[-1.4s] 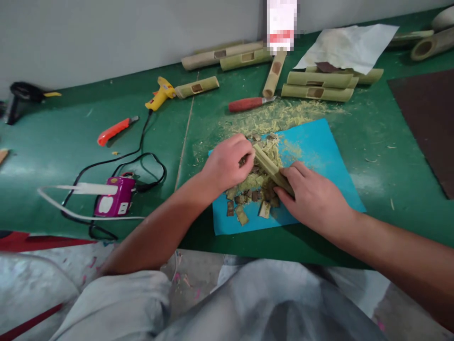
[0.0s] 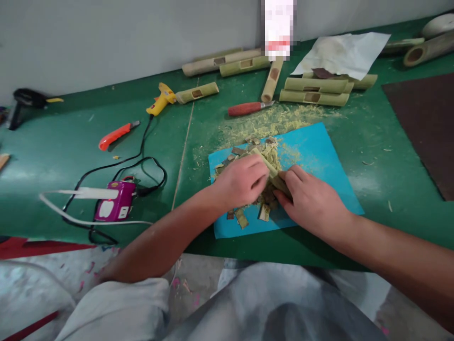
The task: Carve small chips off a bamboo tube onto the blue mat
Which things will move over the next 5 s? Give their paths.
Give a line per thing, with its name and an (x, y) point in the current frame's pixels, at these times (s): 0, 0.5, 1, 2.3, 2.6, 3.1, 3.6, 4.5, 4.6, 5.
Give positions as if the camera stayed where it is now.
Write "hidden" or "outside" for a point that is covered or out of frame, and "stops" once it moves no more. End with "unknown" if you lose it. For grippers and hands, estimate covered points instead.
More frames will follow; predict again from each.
small brown sandpaper piece: (256, 182) (256, 180) (255, 179) (249, 170) (253, 176) (251, 170) (248, 165) (251, 169) stops

